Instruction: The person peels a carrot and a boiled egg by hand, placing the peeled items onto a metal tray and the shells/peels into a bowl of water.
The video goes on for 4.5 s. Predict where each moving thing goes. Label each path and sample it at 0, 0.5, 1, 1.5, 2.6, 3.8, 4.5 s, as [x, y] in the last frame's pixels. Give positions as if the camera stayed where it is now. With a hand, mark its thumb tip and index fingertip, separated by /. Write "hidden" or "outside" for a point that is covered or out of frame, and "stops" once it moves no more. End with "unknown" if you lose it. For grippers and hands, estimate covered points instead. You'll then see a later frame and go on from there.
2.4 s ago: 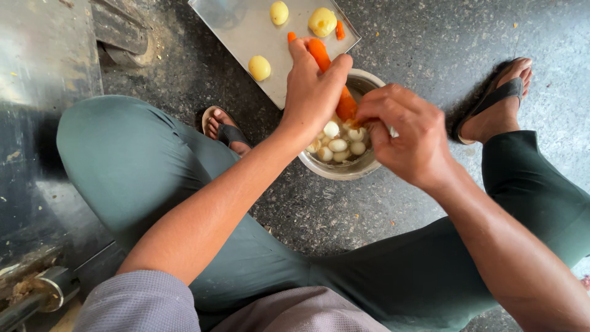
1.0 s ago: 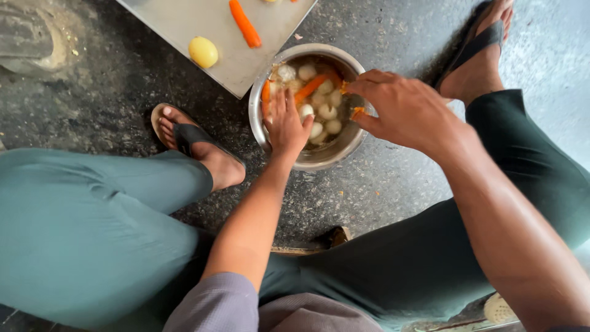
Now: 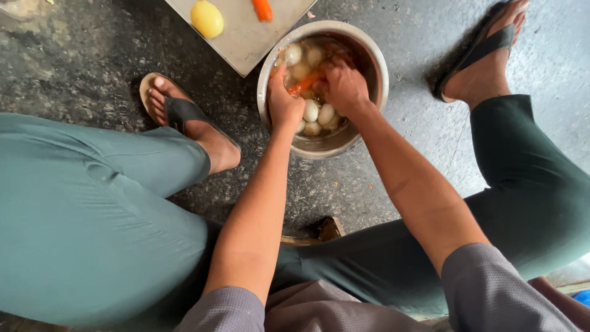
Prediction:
thick orange carrot: [309, 81] [320, 91] [321, 98] [336, 77] [339, 87] [329, 84] [346, 99]
left hand: [296, 98]/[282, 65] [294, 91]/[284, 60] [296, 82]/[291, 63] [301, 74]/[292, 63] [322, 53]/[332, 60] [322, 90]/[318, 75] [307, 70]/[307, 73]
right hand: [318, 85]/[324, 72] [327, 88]/[327, 78] [315, 108]/[319, 84] [324, 80]/[329, 77] [345, 79]/[339, 80] [347, 95]/[353, 64] [340, 68]/[339, 76]

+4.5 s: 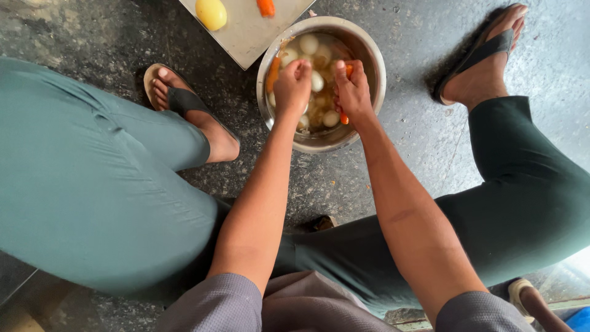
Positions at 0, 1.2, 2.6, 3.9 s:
thick orange carrot: [346, 93] [346, 92] [329, 116] outside
slender orange carrot: [273, 75] [273, 75] [273, 75] [302, 67]
left hand: [309, 66]/[310, 70] [310, 72]/[305, 65] [314, 108]/[312, 101] [281, 41]/[276, 31]
right hand: [341, 65]/[340, 73] [348, 44]/[346, 77] [369, 108]/[367, 106] [298, 78]/[299, 71]

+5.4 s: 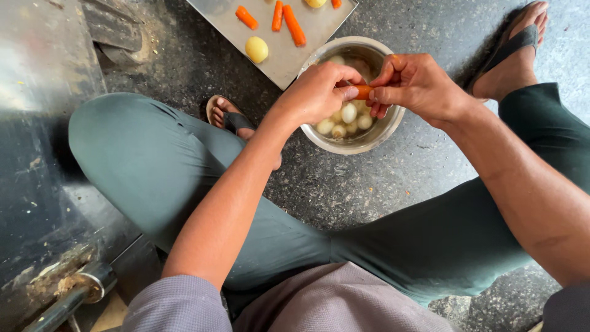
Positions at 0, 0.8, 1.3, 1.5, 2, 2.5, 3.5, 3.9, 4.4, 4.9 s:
slender orange carrot: [361, 92] [366, 78] [361, 75] [367, 74] [375, 68] [363, 54] [358, 45] [366, 55] [368, 42] [376, 52]
left hand: [355, 92]/[360, 85] [361, 71]/[370, 70] [363, 79]/[364, 72] [363, 79]/[363, 76] [365, 71]/[367, 68] [344, 57]/[345, 44] [345, 53]/[347, 36] [356, 61]/[355, 46] [355, 42]/[358, 26] [365, 58]/[368, 43]
right hand: [375, 94]/[376, 89] [392, 80]/[390, 77] [385, 101]/[379, 82] [376, 87]/[369, 64] [370, 82]/[365, 62] [396, 54]/[391, 43] [400, 40]/[394, 32] [382, 57]/[379, 45] [392, 42]/[380, 29] [385, 55]/[384, 41]

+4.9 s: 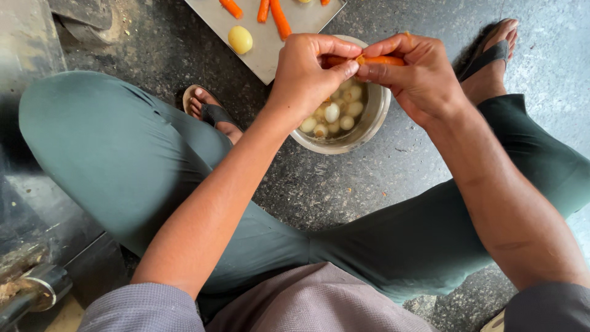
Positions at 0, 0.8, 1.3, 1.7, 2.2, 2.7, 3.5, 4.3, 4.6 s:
slender orange carrot: [364, 61] [373, 61] [370, 49] [382, 47] [383, 55] [377, 42] [389, 33] [353, 72] [358, 64]
left hand: [353, 66]/[357, 51] [358, 69]/[356, 56] [346, 49]/[350, 36] [350, 51]/[353, 39] [358, 58]/[361, 46] [347, 46]/[349, 35] [353, 48]/[358, 33] [361, 52]/[332, 35] [357, 61]/[355, 54]
right hand: [374, 65]/[374, 51] [373, 67]/[370, 59] [395, 43]/[391, 31] [392, 52]/[397, 36] [389, 55]/[387, 29] [401, 38]/[401, 31] [398, 43]/[392, 39] [364, 79]/[360, 70] [378, 71]/[374, 60]

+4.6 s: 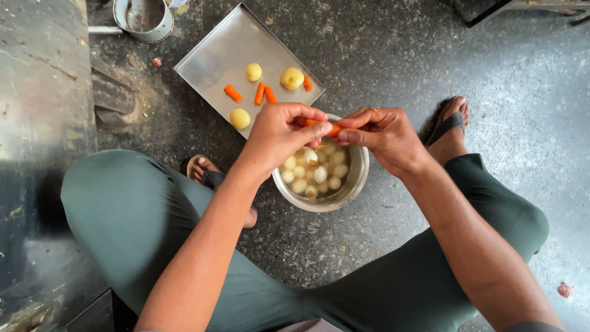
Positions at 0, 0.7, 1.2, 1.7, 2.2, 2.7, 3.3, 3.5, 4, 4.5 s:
slender orange carrot: [330, 128] [327, 111] [316, 114] [317, 107] [315, 119] [304, 116] [358, 174] [348, 170] [337, 154] [326, 137]
left hand: [328, 127]/[327, 121] [306, 110]/[308, 99] [307, 122]/[308, 103] [305, 113]/[305, 95] [316, 117]/[315, 107] [306, 96]/[301, 94] [319, 108]/[305, 88] [321, 113]/[307, 95] [310, 157]/[303, 134] [314, 164]/[303, 142]
right hand: [347, 133]/[343, 125] [374, 108]/[367, 103] [351, 124]/[350, 118] [356, 115]/[350, 106] [338, 132]/[346, 127] [342, 129]/[336, 126] [340, 160]/[334, 147] [332, 151]/[328, 138] [319, 146]/[319, 126] [335, 141]/[332, 133]

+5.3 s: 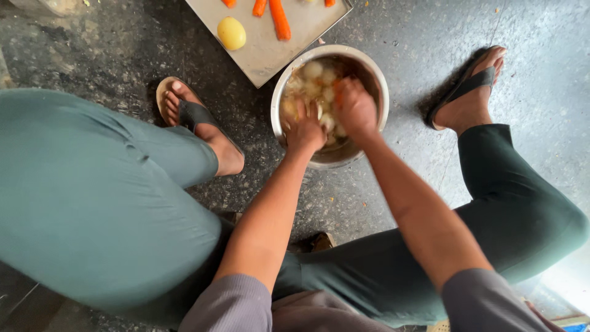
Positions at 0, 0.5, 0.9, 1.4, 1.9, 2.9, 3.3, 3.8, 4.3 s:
slender orange carrot: [339, 92] [324, 91] [347, 104] [346, 122] [349, 103] [294, 58] [297, 67] stops
white boiled egg: [328, 134] [328, 134] [328, 134] [328, 134] [328, 134] [328, 134] [331, 127] [334, 118] hidden
left hand: [327, 119]/[312, 95] [320, 111]/[315, 94] [335, 97]/[336, 89] [338, 96]/[337, 98] [338, 99]/[336, 110] [278, 66]/[259, 46] [287, 65]/[275, 43] [318, 115]/[307, 82] [309, 125]/[311, 107]
right hand: [341, 98]/[345, 82] [327, 111]/[329, 104] [354, 110]/[350, 97] [345, 118]/[345, 110] [355, 104]/[356, 100] [330, 94]/[327, 91] [316, 126]/[324, 120] [323, 120]/[333, 109] [298, 153]/[311, 140]

